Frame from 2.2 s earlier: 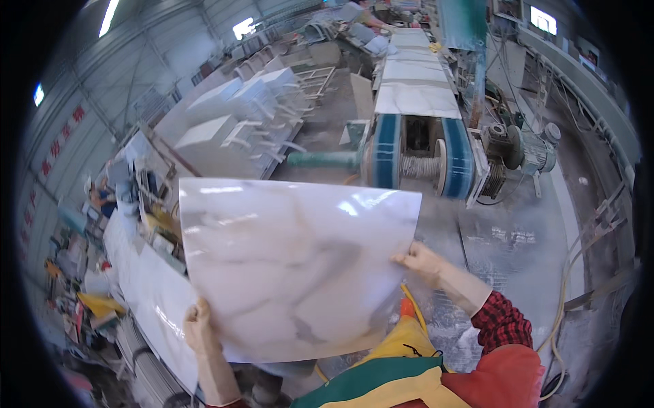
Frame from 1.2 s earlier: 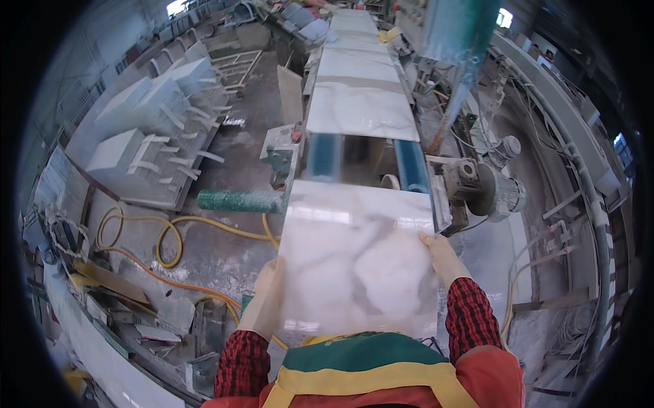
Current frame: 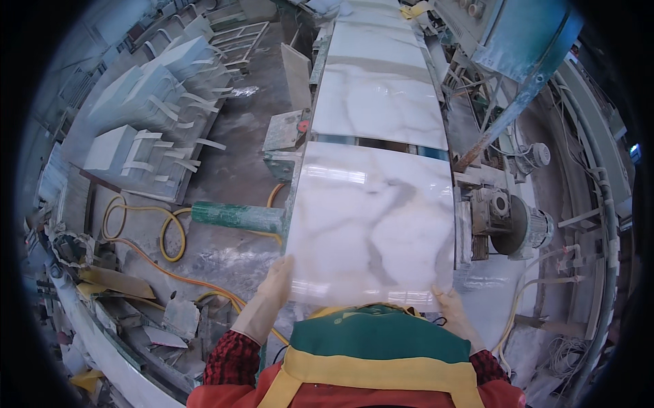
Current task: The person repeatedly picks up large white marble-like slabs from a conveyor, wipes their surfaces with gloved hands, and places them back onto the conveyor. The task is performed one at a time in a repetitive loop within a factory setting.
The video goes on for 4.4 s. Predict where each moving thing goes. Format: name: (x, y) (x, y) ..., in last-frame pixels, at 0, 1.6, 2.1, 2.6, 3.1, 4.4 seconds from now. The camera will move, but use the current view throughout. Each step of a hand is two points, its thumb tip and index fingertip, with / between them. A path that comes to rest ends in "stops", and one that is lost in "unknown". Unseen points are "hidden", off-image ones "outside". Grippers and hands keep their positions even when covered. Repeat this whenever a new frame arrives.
white marble slab with bold grey veins: (373, 222) (382, 193) (382, 194) (368, 202) stops
left hand: (289, 257)/(290, 259) (294, 242)/(298, 248) (298, 233)/(292, 239) (264, 267)/(267, 269) (218, 340)/(221, 339) outside
right hand: (436, 285)/(434, 280) (436, 273)/(432, 270) (436, 260)/(431, 262) (394, 257)/(396, 239) (308, 255)/(297, 245) (408, 339)/(413, 331)

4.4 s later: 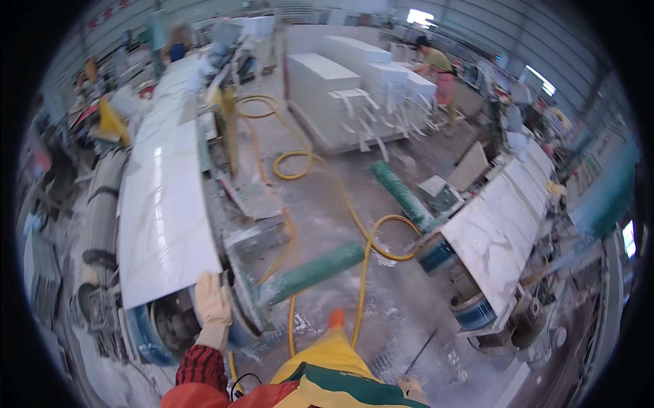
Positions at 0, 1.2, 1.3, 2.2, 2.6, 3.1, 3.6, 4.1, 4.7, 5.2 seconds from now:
left hand: (224, 290)/(214, 275) (155, 288)/(143, 275) (155, 287)/(144, 272) (150, 281)/(141, 268) (150, 281)/(142, 268) (151, 284)/(143, 271) (152, 287)/(144, 273) (151, 289)/(143, 276) (156, 294)/(144, 278) (158, 297)/(146, 280)
right hand: (397, 379)/(402, 379) (300, 320)/(306, 312) (266, 303)/(270, 291) (218, 252)/(219, 232) (221, 253)/(219, 234) (223, 254)/(221, 236) (224, 253)/(223, 238) (230, 253)/(227, 238) (224, 262)/(222, 239) (223, 265)/(223, 241)

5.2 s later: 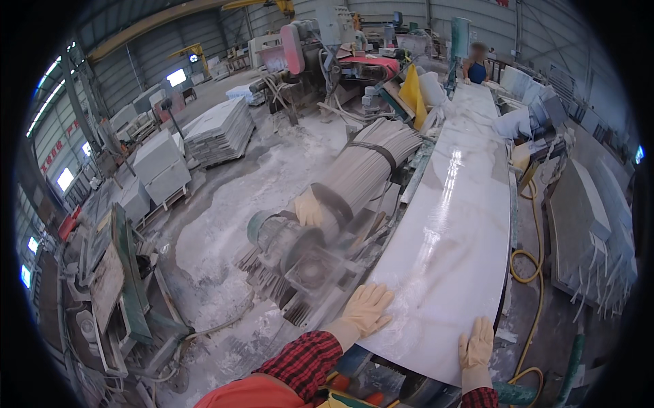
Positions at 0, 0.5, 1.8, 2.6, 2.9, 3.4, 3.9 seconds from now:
left hand: (389, 317)/(391, 292) (388, 317)/(390, 296) (383, 322)/(386, 304) (379, 327)/(383, 307) (379, 327)/(381, 307) (389, 320)/(393, 301) (382, 324)/(389, 304)

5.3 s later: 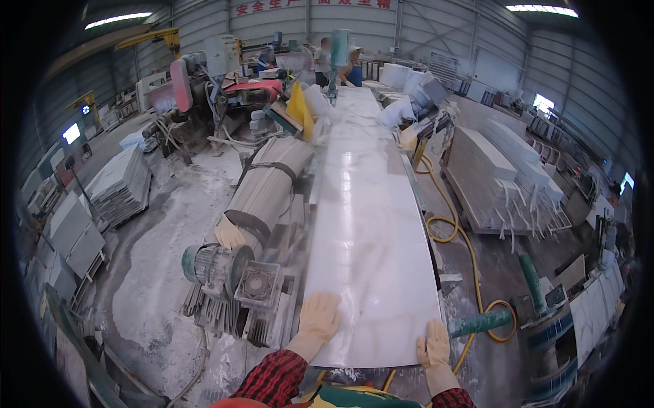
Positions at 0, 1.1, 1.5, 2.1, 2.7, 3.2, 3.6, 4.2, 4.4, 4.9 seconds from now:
white marble slab with faint beige veins: (373, 308) (375, 317) (385, 325) (390, 329) (371, 317) (374, 315) (378, 316) (399, 318) (471, 316) (556, 348)
left hand: (340, 314)/(337, 300) (338, 322)/(335, 305) (324, 322)/(321, 304) (332, 330)/(332, 311) (340, 340)/(340, 324) (352, 299)/(352, 278) (367, 260)/(354, 257) (379, 259)/(360, 250) (417, 256)/(393, 249) (505, 309)/(494, 314)
right hand: (420, 340)/(433, 323) (424, 366)/(438, 350) (420, 371)/(439, 360) (393, 368)/(381, 376) (386, 381)/(385, 382) (379, 385)/(378, 391) (383, 381)/(379, 387) (387, 388)/(379, 387) (437, 385)/(429, 385) (553, 383)/(551, 380)

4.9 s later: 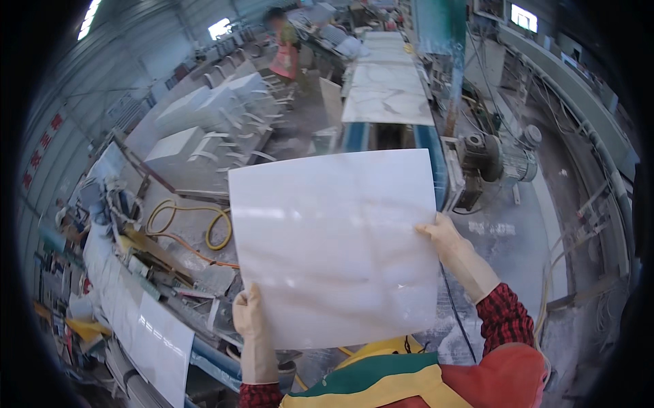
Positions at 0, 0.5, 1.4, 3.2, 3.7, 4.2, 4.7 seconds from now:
white marble slab with faint beige veins: (335, 248) (388, 208) (380, 160) (369, 139) (374, 132) stops
left hand: (254, 284)/(259, 293) (319, 235)/(320, 249) (329, 187)/(333, 196) (340, 173)/(337, 182) (290, 223)/(287, 229) (219, 326)/(214, 331) (236, 378)/(223, 387)
right hand: (417, 225)/(413, 219) (455, 230)/(448, 211) (441, 245)/(450, 234) (433, 168)/(440, 162) (388, 180)/(383, 166) (375, 185)/(367, 174) (409, 204)/(405, 193)

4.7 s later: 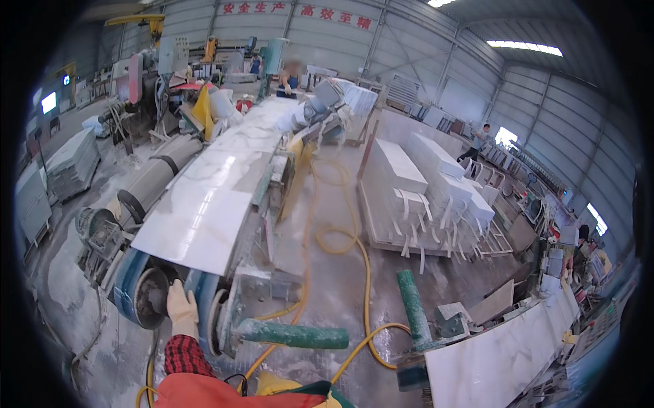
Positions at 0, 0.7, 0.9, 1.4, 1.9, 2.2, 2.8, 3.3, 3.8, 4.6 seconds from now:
left hand: (190, 293)/(177, 279) (217, 308)/(216, 291) (223, 309)/(220, 294) (153, 255)/(152, 248) (150, 258)/(149, 245) (151, 259)/(151, 247) (147, 262)/(148, 250) (145, 261)/(145, 251) (146, 265)/(145, 254) (164, 256)/(166, 242)
right hand: outside outside/(321, 406) (291, 381)/(301, 371) (218, 288)/(226, 275) (211, 280)/(220, 271) (215, 284)/(224, 273) (230, 251)/(242, 238) (235, 240)/(245, 227) (223, 260)/(235, 247) (211, 285)/(224, 271)

